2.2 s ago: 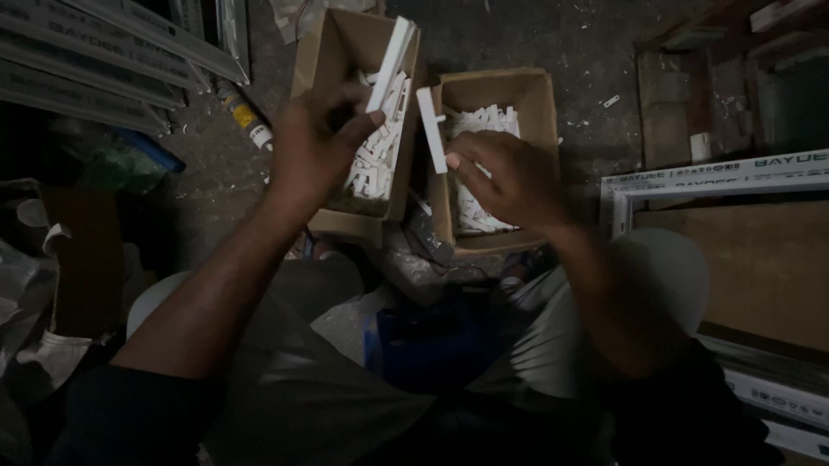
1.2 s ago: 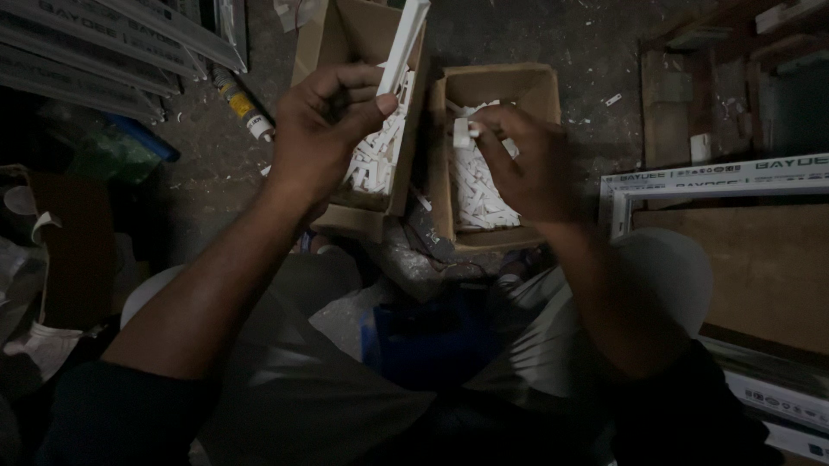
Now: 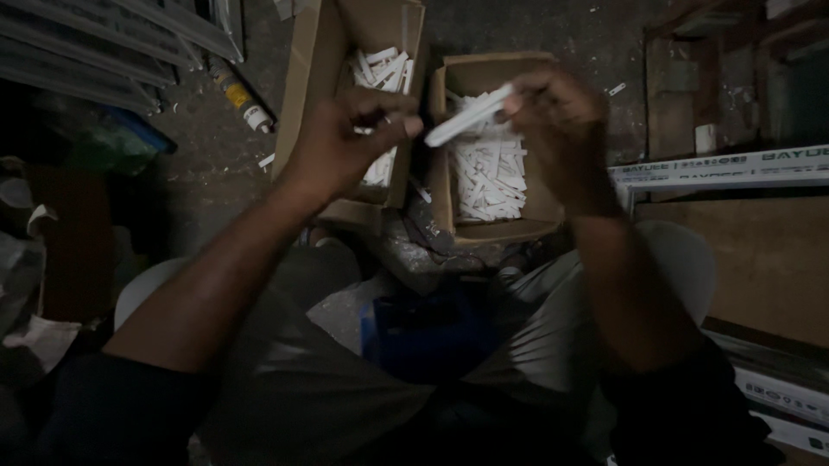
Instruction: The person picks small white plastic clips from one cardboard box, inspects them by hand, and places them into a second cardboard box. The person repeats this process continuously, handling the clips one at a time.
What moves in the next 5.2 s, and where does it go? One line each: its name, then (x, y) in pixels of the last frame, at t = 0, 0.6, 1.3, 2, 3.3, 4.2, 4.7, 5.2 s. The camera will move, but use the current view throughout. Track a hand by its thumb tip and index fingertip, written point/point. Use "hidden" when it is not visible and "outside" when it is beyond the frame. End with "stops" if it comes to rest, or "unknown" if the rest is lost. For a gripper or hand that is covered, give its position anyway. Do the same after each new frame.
white plastic clip: hidden hidden hidden hidden (444, 104) (467, 65) hidden hidden
white plastic clip with peg: hidden hidden hidden hidden hidden (410, 91) (423, 123) hidden
left hand: (416, 129)/(412, 106) (357, 102)/(349, 87) (392, 117)/(379, 90) (359, 101)/(354, 82) (428, 129)/(429, 119) (409, 124)/(404, 125) (417, 154)/(409, 150) (390, 120)/(387, 107)
right hand: (513, 97)/(507, 99) (515, 92)/(536, 103) (484, 150)/(498, 144) (481, 136)/(494, 135) (447, 142)/(454, 133) (480, 111)/(482, 95) (494, 116)/(492, 91) (511, 112)/(518, 96)

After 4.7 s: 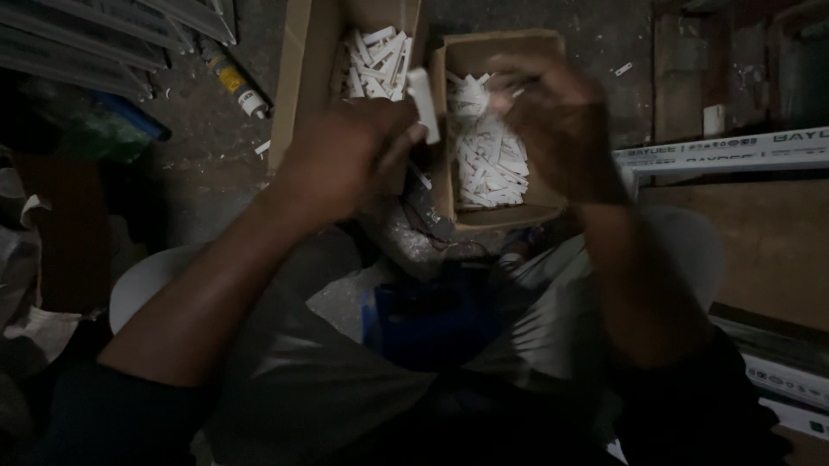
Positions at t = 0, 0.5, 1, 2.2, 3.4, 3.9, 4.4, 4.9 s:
white plastic clip with peg: hidden hidden hidden (370, 96) (429, 106) (430, 82) (413, 86) (409, 94)
left hand: (416, 139)/(407, 135) (388, 104)/(385, 90) (354, 108)/(350, 102) (350, 97)/(354, 83) (390, 111)/(384, 98) (383, 90)/(387, 65) (383, 79)/(383, 47) (381, 82)/(381, 48)
right hand: (497, 98)/(494, 72) (514, 94)/(521, 77) (495, 100)/(510, 79) (447, 113)/(448, 93) (477, 117)/(468, 104) (477, 103)/(479, 77) (448, 122)/(453, 103) (434, 134)/(439, 105)

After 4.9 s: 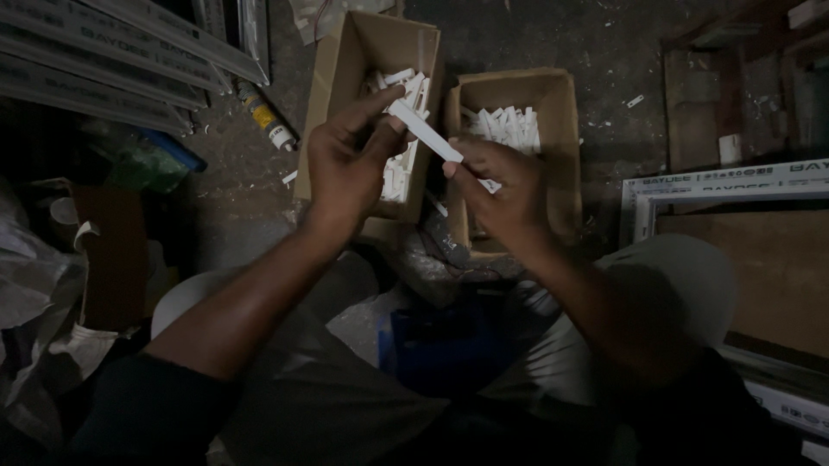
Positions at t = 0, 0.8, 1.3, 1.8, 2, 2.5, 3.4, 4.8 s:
white plastic clip with peg: (426, 131) (433, 139) (440, 123) (444, 121) (449, 121) (446, 130) (448, 170) (465, 153)
left hand: (400, 121)/(401, 91) (408, 119)/(411, 94) (439, 160)/(450, 135) (437, 158)/(452, 133) (438, 158)/(451, 134) (432, 166)/(450, 151) (443, 174)/(450, 137) (428, 170)/(429, 146)
right hand: (449, 166)/(454, 140) (466, 163)/(454, 157) (460, 153)/(452, 154) (463, 151)/(459, 141) (461, 156)/(458, 151) (473, 154)/(470, 138) (462, 166)/(474, 173) (522, 108)/(504, 123)

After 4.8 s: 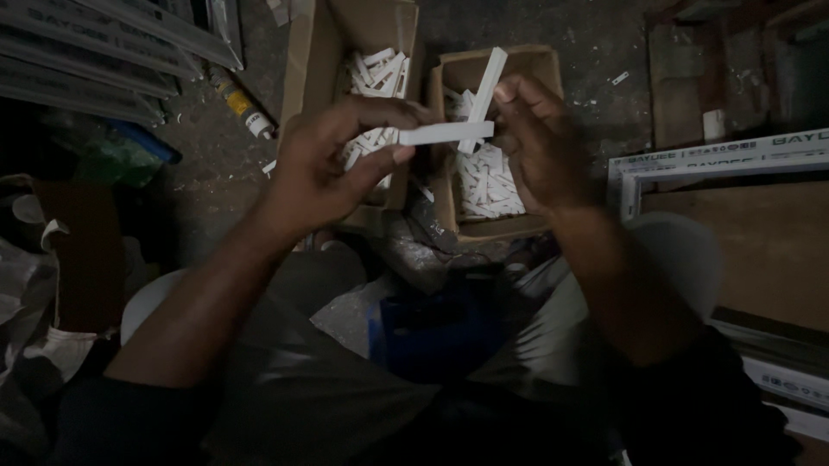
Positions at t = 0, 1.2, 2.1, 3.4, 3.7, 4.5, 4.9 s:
white plastic clip: hidden hidden hidden (426, 103) (417, 115) (421, 116) (427, 121)
left hand: (409, 153)/(409, 127) (374, 113)/(367, 96) (368, 145)/(360, 141) (421, 160)/(425, 141) (416, 159)/(424, 137) (416, 165)/(422, 139) (404, 169)/(422, 141)
right hand: (505, 85)/(487, 102) (503, 136)/(513, 92) (471, 174)/(477, 136) (428, 155)/(429, 149) (437, 157)/(432, 142) (442, 150)/(433, 125) (445, 155)/(429, 132)

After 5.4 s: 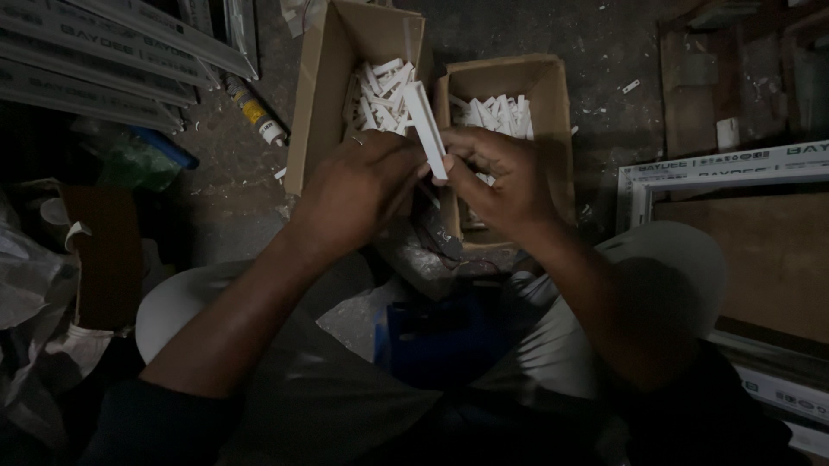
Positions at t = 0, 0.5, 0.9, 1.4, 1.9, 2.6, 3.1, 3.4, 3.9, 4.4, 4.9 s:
white plastic clip: (426, 129) (459, 110) hidden hidden hidden hidden hidden hidden hidden hidden hidden
white plastic clip with peg: hidden (410, 119) (438, 145) hidden hidden hidden hidden hidden hidden hidden hidden
left hand: (416, 179)/(425, 153) (392, 172)/(400, 153) (410, 182)/(426, 162) (377, 135)/(376, 116) (386, 140)/(391, 133) (359, 98)/(355, 86) (408, 146)/(410, 123) (407, 145)/(404, 125) (401, 138)/(401, 126) (405, 143)/(404, 137) (405, 142)/(403, 113)
right hand: (443, 162)/(433, 139) (469, 133)/(461, 131) (476, 145)/(466, 107) (508, 116)/(522, 81) (493, 128)/(504, 109) (483, 121)/(490, 103) (467, 116)/(459, 88) (482, 110)/(476, 86) (492, 119)/(486, 105) (494, 112)/(485, 104) (508, 113)/(489, 104)

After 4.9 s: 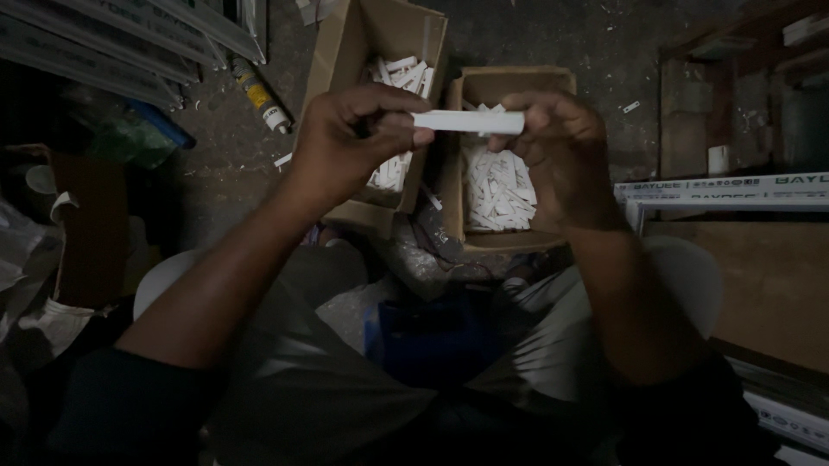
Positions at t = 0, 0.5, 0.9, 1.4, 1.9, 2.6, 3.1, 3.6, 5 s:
white plastic clip: (468, 122) (442, 111) (433, 121) (432, 128) (432, 122) (436, 134) (449, 161) (452, 168) (459, 125)
left hand: (426, 138)/(426, 109) (415, 109)/(410, 69) (414, 108)/(416, 77) (421, 110)/(419, 82) (424, 125)/(418, 83) (430, 127)/(428, 81) (440, 148)/(451, 108) (447, 163)/(455, 115) (444, 177)/(447, 124)
right hand: (530, 118)/(510, 108) (481, 134)/(474, 122) (447, 165)/(447, 136) (441, 170)/(442, 141) (444, 166)/(445, 142) (450, 158)/(448, 150) (466, 145)/(463, 128) (468, 144)/(473, 136) (455, 149)/(451, 152)

